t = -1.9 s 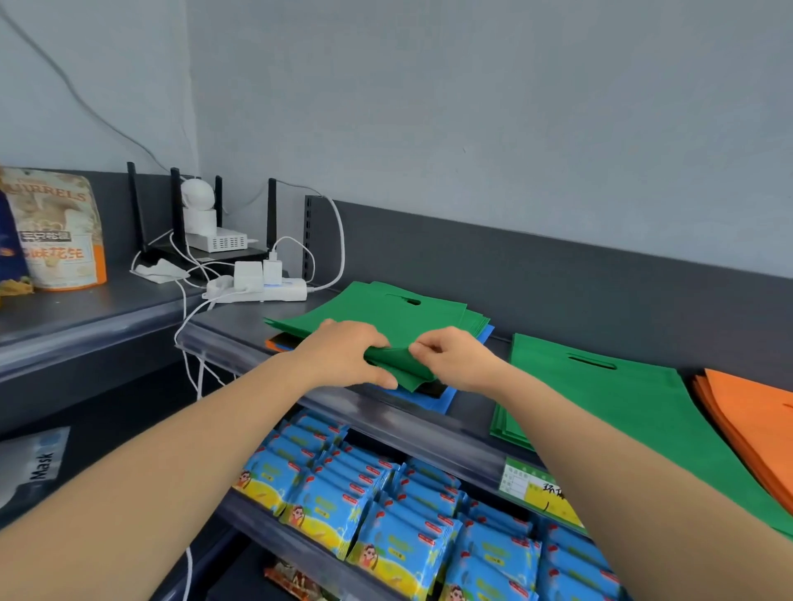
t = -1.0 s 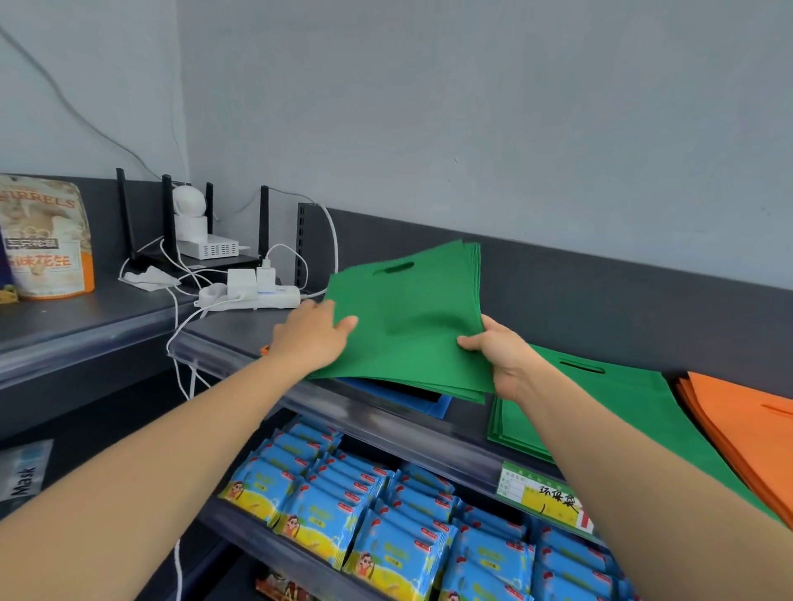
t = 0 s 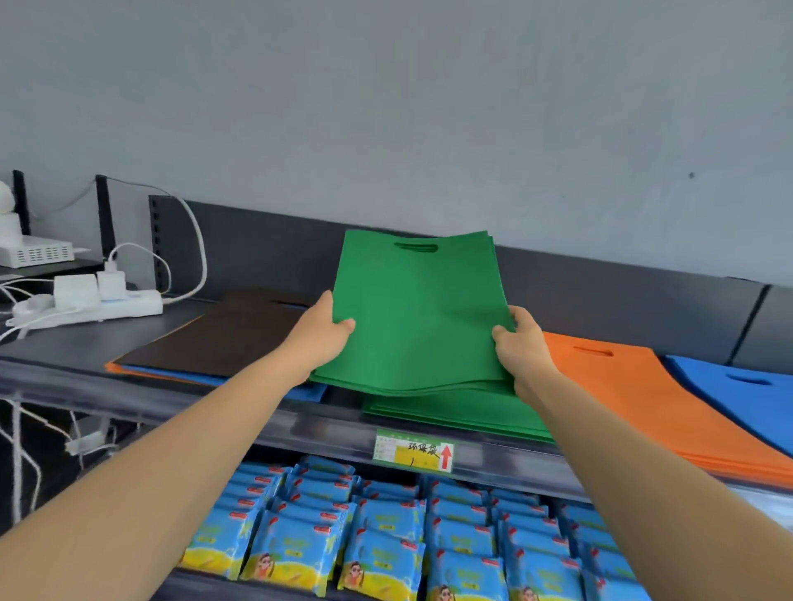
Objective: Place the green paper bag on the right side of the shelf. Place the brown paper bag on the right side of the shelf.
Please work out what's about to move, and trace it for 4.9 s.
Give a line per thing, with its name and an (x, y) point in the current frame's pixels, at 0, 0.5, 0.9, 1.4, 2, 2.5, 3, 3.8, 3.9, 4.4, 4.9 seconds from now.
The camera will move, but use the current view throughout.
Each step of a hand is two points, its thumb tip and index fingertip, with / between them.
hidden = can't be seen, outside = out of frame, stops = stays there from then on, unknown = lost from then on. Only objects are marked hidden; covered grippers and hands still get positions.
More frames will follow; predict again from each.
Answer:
green bag bundle: (419, 313) (459, 369) (457, 370) (468, 369) stops
brown bag bundle: (229, 335) (229, 335) (229, 335) (229, 335) (261, 334) (287, 311) (299, 336) (416, 298) (446, 294) (707, 347) outside
left hand: (351, 316)/(336, 288) (393, 355)/(391, 353) (401, 372)/(391, 374) (309, 349)/(308, 333) (278, 384)/(264, 364) (252, 303)/(247, 307) (242, 318)/(251, 321) (335, 302)/(340, 299) (366, 300)/(368, 295) (604, 345)/(578, 320) outside
right hand: (499, 330)/(502, 310) (540, 372)/(526, 371) (532, 380)/(535, 365) (386, 371)/(387, 347) (293, 375)/(306, 378) (355, 287)/(341, 328) (355, 349)/(337, 329) (489, 356)/(480, 342) (531, 367)/(515, 359) outside outside

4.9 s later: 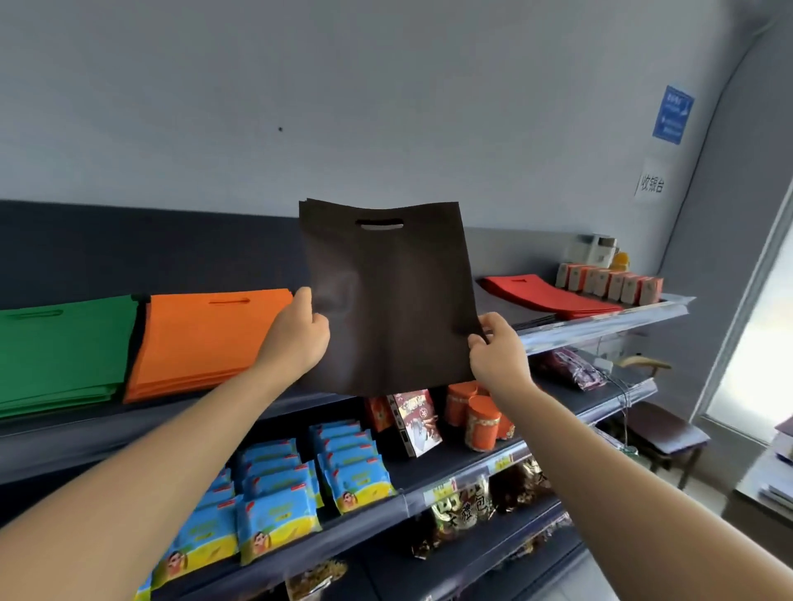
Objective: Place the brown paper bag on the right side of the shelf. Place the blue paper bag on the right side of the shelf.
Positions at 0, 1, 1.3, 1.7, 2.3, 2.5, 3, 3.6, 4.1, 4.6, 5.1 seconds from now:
brown bag bundle: (390, 297) (473, 282) (467, 293) (464, 312) (458, 313) (455, 303) stops
left hand: (310, 315)/(314, 312) (443, 281)/(441, 284) (452, 289)/(447, 291) (459, 302)/(442, 296) (465, 301)/(453, 304) (451, 301)/(439, 305) (392, 336)/(376, 335) (172, 445)/(130, 456) outside outside outside
right hand: (478, 339)/(466, 325) (540, 291)/(534, 282) (536, 288)/(528, 283) (534, 297)/(526, 291) (525, 296)/(519, 292) (500, 298)/(493, 290) (430, 326)/(415, 306) (266, 396)/(242, 372) outside outside outside

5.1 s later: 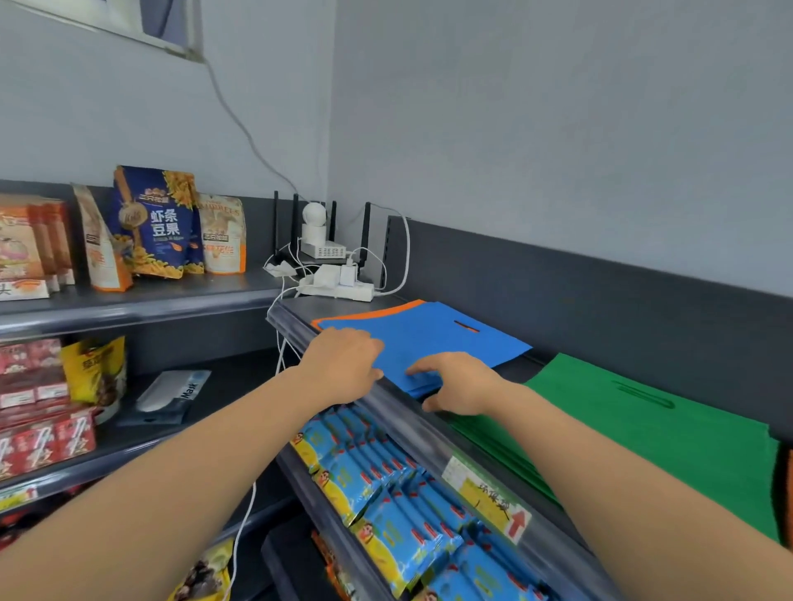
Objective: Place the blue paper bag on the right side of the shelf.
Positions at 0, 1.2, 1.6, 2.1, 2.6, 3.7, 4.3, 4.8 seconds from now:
blue bag bundle: (428, 341) (440, 345) (463, 299) (581, 316) outside hidden hidden hidden
left hand: (383, 364)/(367, 358) (422, 336)/(402, 354) (408, 299)/(406, 308) (492, 302)/(504, 283) outside unknown
right hand: (422, 403)/(407, 369) (483, 370)/(474, 350) (523, 345)/(523, 322) (709, 434)/(702, 413) unknown

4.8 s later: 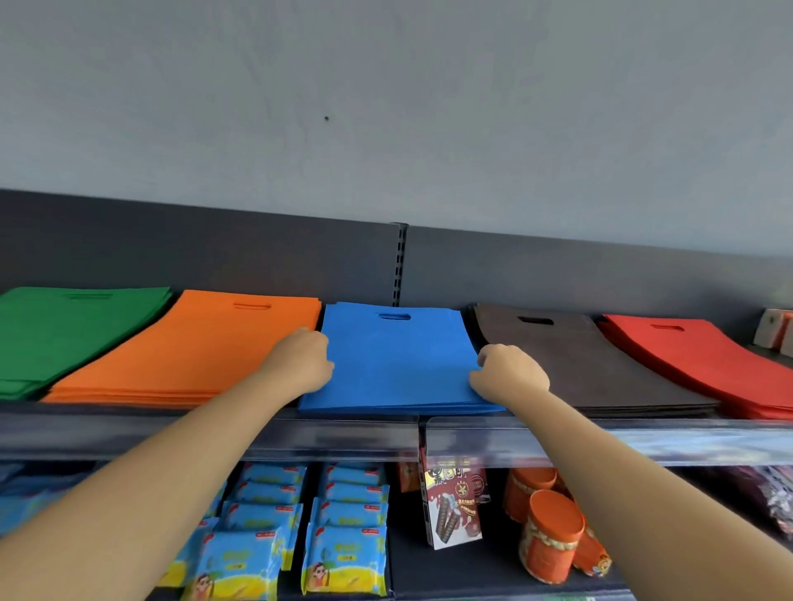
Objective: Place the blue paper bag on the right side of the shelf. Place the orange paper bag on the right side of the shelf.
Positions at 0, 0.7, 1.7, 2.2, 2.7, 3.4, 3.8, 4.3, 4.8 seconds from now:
blue bag bundle: (399, 357) (27, 356) stops
left hand: (326, 358)/(314, 366) (142, 395)/(123, 388) outside outside outside outside outside outside outside
right hand: (484, 373)/(482, 365) (260, 382)/(265, 349) outside outside outside outside outside outside outside

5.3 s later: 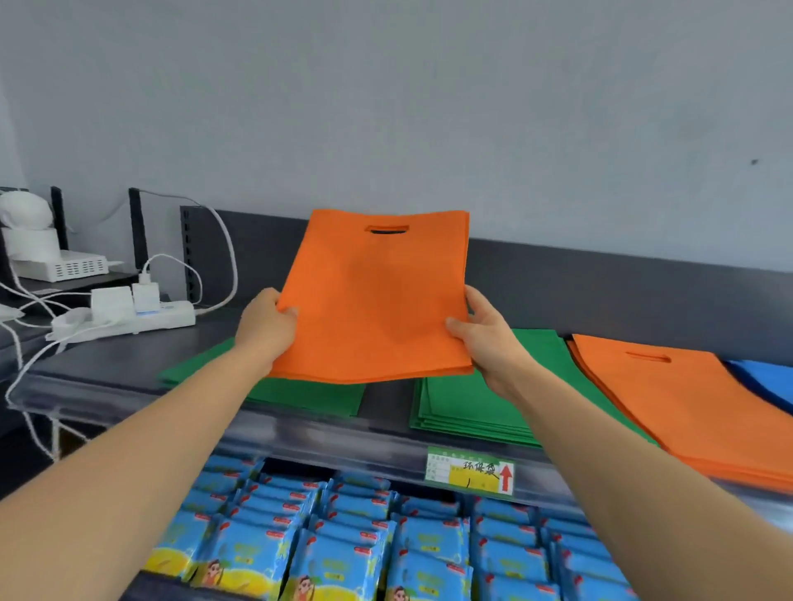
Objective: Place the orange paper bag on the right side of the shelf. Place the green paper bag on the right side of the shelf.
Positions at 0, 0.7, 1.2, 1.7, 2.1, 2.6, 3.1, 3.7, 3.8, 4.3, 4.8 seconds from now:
orange bag bundle: (378, 297) (574, 305) (662, 361) (641, 384) (638, 396) (625, 379) stops
green bag bundle: (291, 387) (291, 387) (291, 387) (291, 387) (291, 387) (291, 387) (291, 387) (291, 387) (291, 387) (291, 387) (295, 353)
left hand: (292, 302)/(291, 310) (530, 320)/(527, 324) (669, 370)/(659, 370) (640, 375)/(629, 370) (632, 396)/(623, 402) (634, 404)/(604, 400) (519, 455)/(488, 433) (274, 424)/(250, 418) (253, 414)/(231, 409) (235, 365)/(222, 352) (232, 354)/(196, 351)
right hand: (446, 317)/(442, 285) (739, 377)/(734, 356) outside outside outside (763, 416)/(748, 387) (618, 468)/(600, 427) (394, 420)/(387, 386) (381, 410)/(369, 381) (350, 407)/(326, 382) (335, 381)/(339, 373)

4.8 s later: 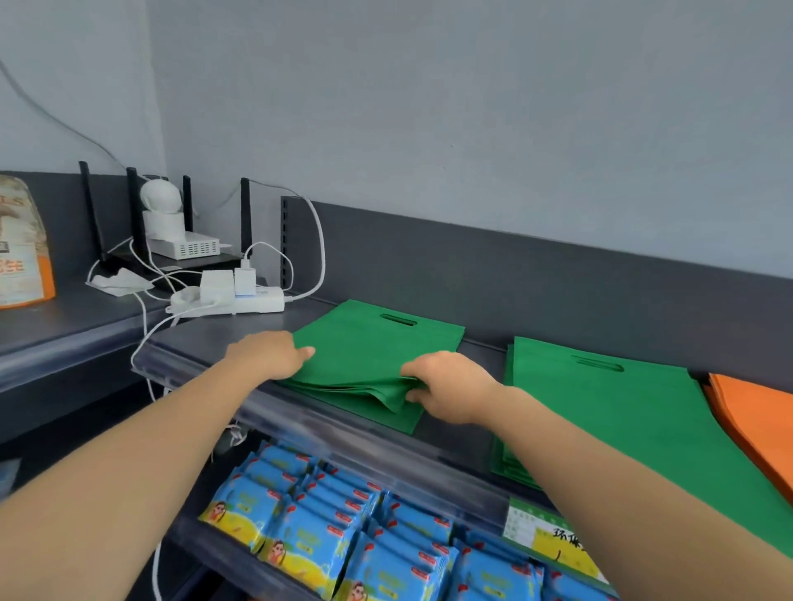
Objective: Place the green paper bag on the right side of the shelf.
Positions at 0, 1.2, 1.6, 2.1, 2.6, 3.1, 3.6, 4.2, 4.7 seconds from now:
green bag bundle: (372, 353) (425, 262) (525, 325) (618, 412) (628, 428) (638, 430) stops
left hand: (312, 348)/(281, 339) (316, 276)/(320, 265) (431, 313)/(425, 299) (535, 381)/(507, 367) (545, 408)/(501, 373) (613, 468)/(553, 390) (558, 489)/(570, 424) (557, 491)/(572, 435) (547, 483)/(578, 444)
right hand: (410, 393)/(414, 385) (489, 338)/(506, 330) (641, 372)/(657, 341) (745, 443)/(727, 420) (770, 448)/(766, 450) (700, 466)/(715, 432) (685, 542)/(666, 466) (672, 532)/(653, 471) (662, 504)/(646, 463)

